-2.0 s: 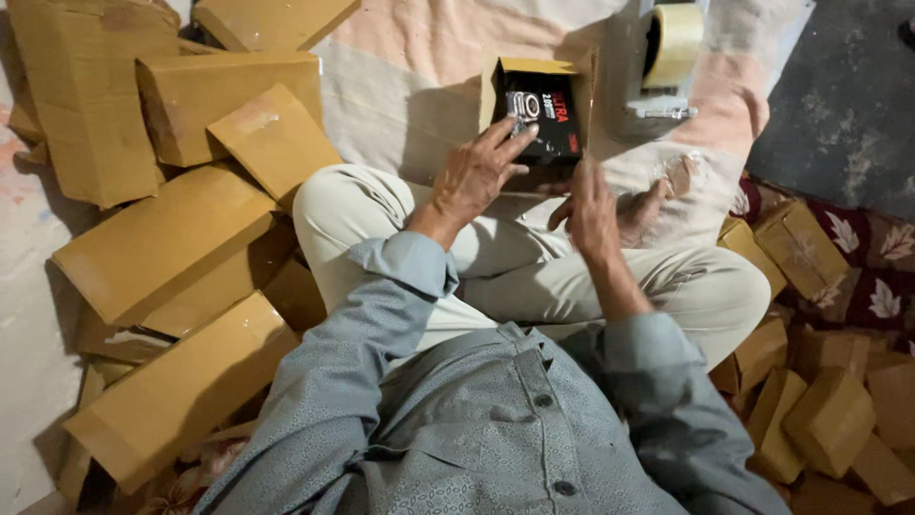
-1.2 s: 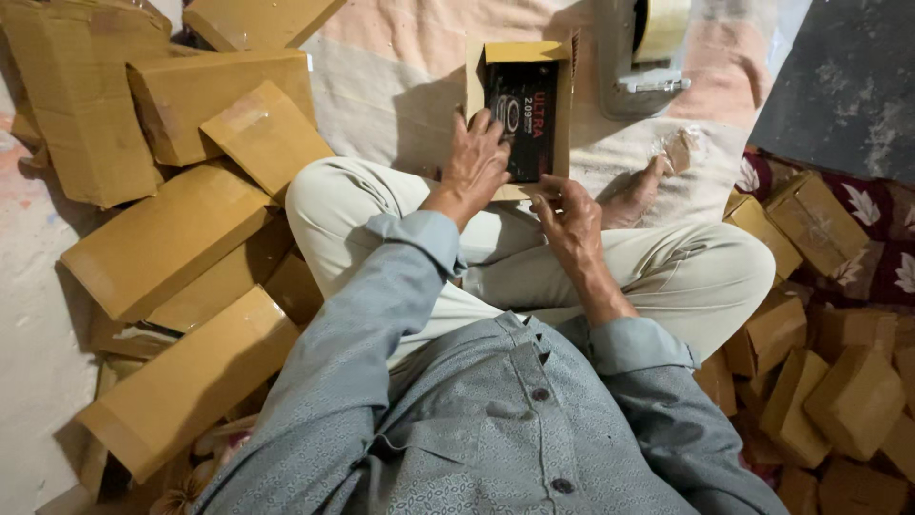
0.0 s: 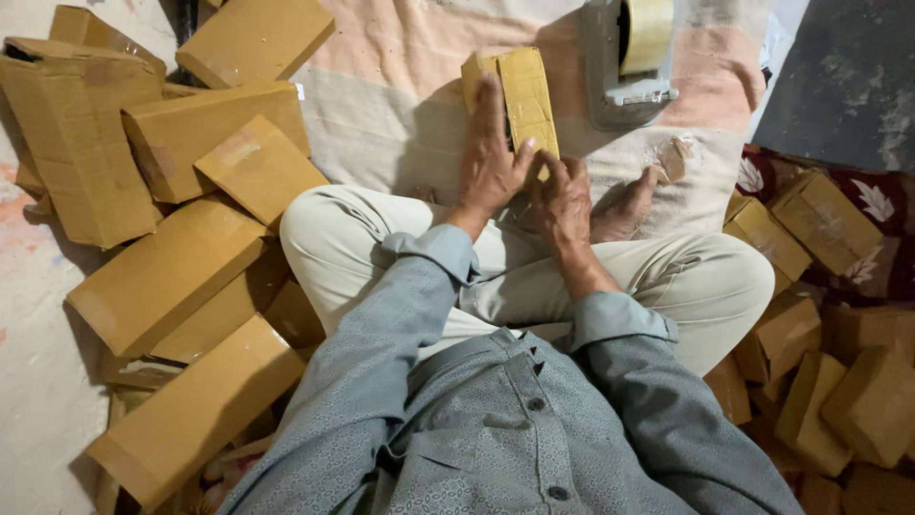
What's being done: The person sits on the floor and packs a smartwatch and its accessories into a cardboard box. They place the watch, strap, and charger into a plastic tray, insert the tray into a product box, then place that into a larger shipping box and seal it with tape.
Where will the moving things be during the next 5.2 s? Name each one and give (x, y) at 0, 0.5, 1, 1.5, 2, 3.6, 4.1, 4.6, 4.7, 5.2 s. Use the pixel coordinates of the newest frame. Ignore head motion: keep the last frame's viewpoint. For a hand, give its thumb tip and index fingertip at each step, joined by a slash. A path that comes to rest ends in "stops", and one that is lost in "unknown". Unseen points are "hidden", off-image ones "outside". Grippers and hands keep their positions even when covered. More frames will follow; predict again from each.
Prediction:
small brown cardboard shipping box: (512, 117) (516, 109) (546, 100) (533, 98) (531, 98) (539, 104) (538, 116) (536, 109) stops
strip of clear tape: hidden hidden hidden (648, 75) (642, 105) (533, 119) (533, 115) (531, 106) (531, 108) (531, 115)
left hand: (527, 139)/(489, 84) (552, 190)/(525, 103) (595, 128)/(567, 80) (611, 117)/(548, 76) (606, 113)/(544, 66) (525, 185)/(528, 170) (552, 94)/(523, 61) (537, 72)/(518, 47) (535, 66)/(517, 41) (530, 63)/(505, 48)
right hand: (537, 182)/(544, 153) (568, 176)/(578, 154) (679, 78)/(693, 88) (667, 85)/(665, 102) (643, 121)/(644, 138) (533, 98)/(541, 116) (540, 117)/(547, 136) (494, 167)/(533, 113) (479, 165)/(522, 99) (499, 235)/(538, 169)

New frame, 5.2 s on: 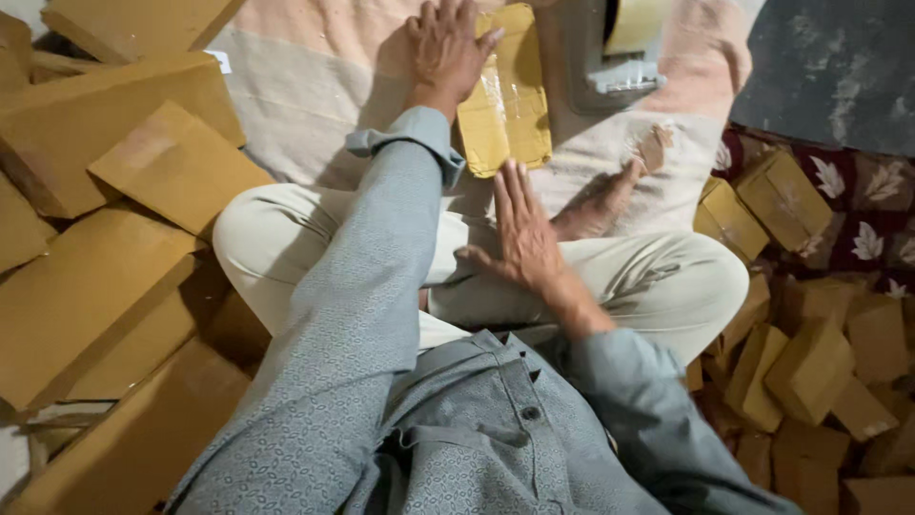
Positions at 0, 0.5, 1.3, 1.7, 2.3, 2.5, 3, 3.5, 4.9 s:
small brown cardboard shipping box: (502, 92) (468, 136) (468, 142) (468, 134) (468, 133) (460, 133) (458, 130) (454, 141) (463, 137)
strip of clear tape: hidden hidden hidden hidden (650, 81) (644, 99) (633, 116) (512, 152) (487, 148)
left hand: (500, 34)/(470, 10) (424, 133)/(377, 120) (541, 165)/(430, 104) (545, 154)/(503, 95) (566, 141)/(576, 126) (577, 135)/(567, 126) (572, 131)/(566, 124) (495, 156)/(471, 102) (481, 180)/(482, 116)
right hand: (467, 247)/(511, 171) (513, 181)/(551, 131) (546, 184)/(532, 134) (672, 103)/(681, 97) (661, 79)/(669, 95) (662, 94)/(662, 110) (634, 126)/(635, 132) (560, 155)/(570, 96) (522, 159)/(532, 165)

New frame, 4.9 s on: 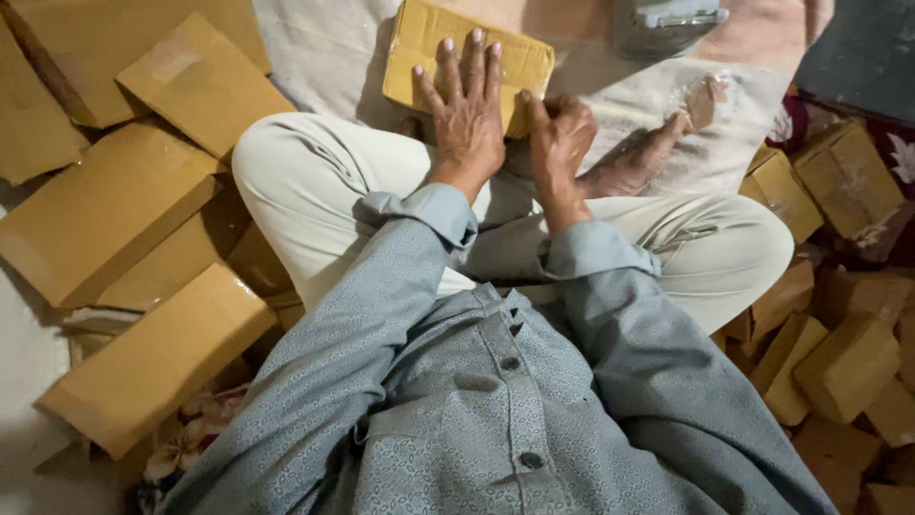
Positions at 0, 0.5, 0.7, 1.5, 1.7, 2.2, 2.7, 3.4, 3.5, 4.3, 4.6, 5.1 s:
small brown cardboard shipping box: (469, 69) (479, 82) (473, 69) outside (449, 10) (425, 23) (424, 34) (431, 48) (431, 48) (431, 48) (431, 48) (452, 46)
strip of clear tape: (493, 83) (480, 86) (472, 76) hidden hidden hidden hidden hidden hidden hidden hidden hidden
strip of clear tape: hidden hidden hidden hidden hidden hidden hidden (691, 17) (697, 19) (672, 55) (575, 68) (492, 52)
left hand: (485, 119)/(490, 44) (468, 94)/(412, 17) (428, 59)/(391, 33) (461, 37)/(389, 18) (448, 20)/outside (495, 110)/outside (502, 115)/(514, 12) (631, 59)/(626, 64) (621, 55)/(621, 62) (630, 52)/(625, 46) (550, 56)/(534, 31) (465, 83)/(472, 26)
right hand: (530, 97)/(542, 106) (516, 122)/(556, 89) (506, 125)/(556, 88) outside (538, 46)/(537, 12) (721, 44)/(724, 47) outside/(722, 4) (717, 6)/(719, 20) (724, 9)/(725, 19) (668, 72)/(673, 75) (605, 106)/(624, 52) (536, 49)/outside

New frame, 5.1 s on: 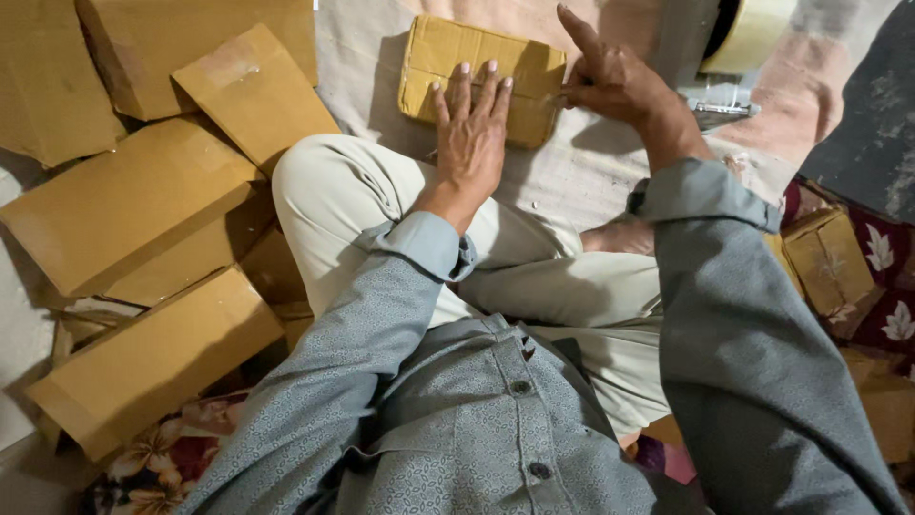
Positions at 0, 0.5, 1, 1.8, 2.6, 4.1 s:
small brown cardboard shipping box: (482, 82) (476, 77) (473, 82) (496, 95) (535, 85) (543, 74)
strip of clear tape: (523, 97) (498, 84) (474, 86) hidden hidden hidden
left hand: (493, 123)/(508, 71) (495, 144)/(523, 75) (501, 140)/(536, 90) (485, 59)/(439, 10) (540, 18)/(503, 10) (468, 9)/(449, 8)
right hand: (564, 100)/(568, 5) (556, 93)/(561, 3) (583, 102)/(599, 89) (514, 94)/(570, 50) (568, 22)/(598, 30) (587, 50)/(631, 3)

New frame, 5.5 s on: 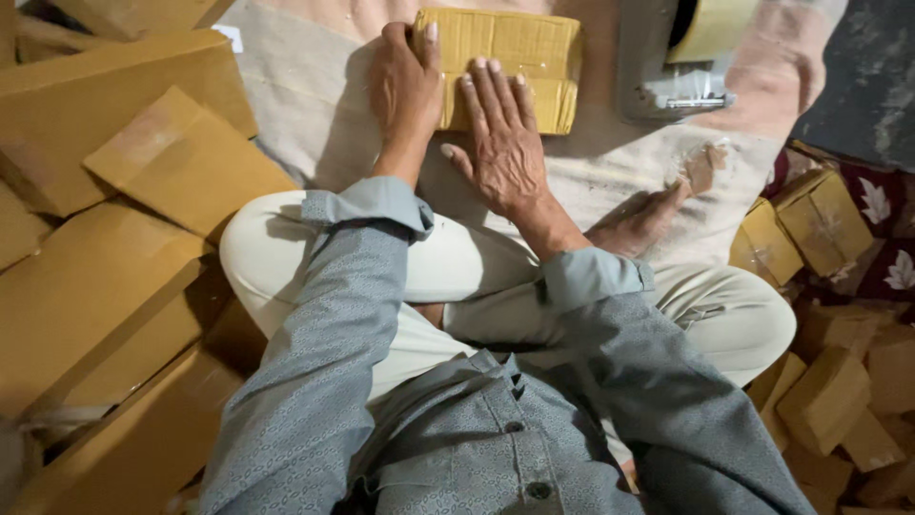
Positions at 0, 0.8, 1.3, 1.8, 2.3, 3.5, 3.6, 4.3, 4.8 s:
small brown cardboard shipping box: (496, 72) (493, 64) (502, 66) (493, 36) (491, 73) (496, 30) (483, 73) (474, 91) (483, 93)
left hand: (438, 32)/(405, 20) (469, 139)/outside outside/(418, 38) outside (476, 20)/(421, 0) outside outside (399, 12)/(398, 45) (404, 1)/(406, 52)
right hand: (446, 139)/(481, 68) (513, 143)/(546, 5) (586, 48)/(571, 58) (588, 43)/(589, 15) (530, 48)/(570, 34) (628, 14)/(586, 28) (573, 31)/(572, 33) (490, 72)/(548, 22) (514, 57)/(552, 28)

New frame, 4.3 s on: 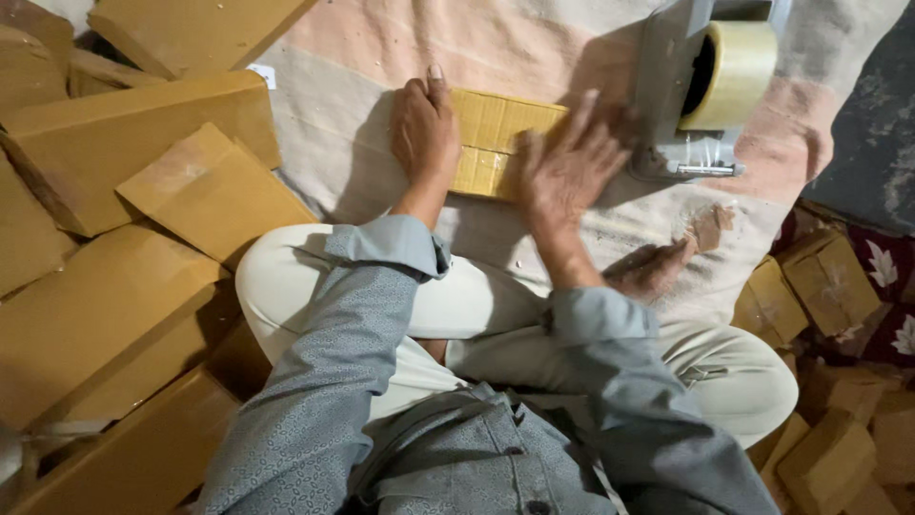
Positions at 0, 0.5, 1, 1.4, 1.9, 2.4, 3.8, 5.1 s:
small brown cardboard shipping box: (503, 146) (511, 148) (510, 142) (517, 144) (525, 142) (746, 276) hidden hidden
left hand: (440, 70)/(434, 97) (445, 61)/(440, 103) (483, 79)/(466, 71) (479, 84)/(460, 69) (486, 89)/(458, 99) (501, 224)/(504, 217) (500, 246)/(497, 239) (469, 268)/(474, 263)
right hand: (520, 130)/(579, 90) (544, 118)/(582, 93) (533, 164)/(572, 127) (508, 121)/(557, 82) (588, 155)/(621, 126) (829, 358)/(811, 334) (884, 469)/(881, 452) (536, 305)/(541, 288)

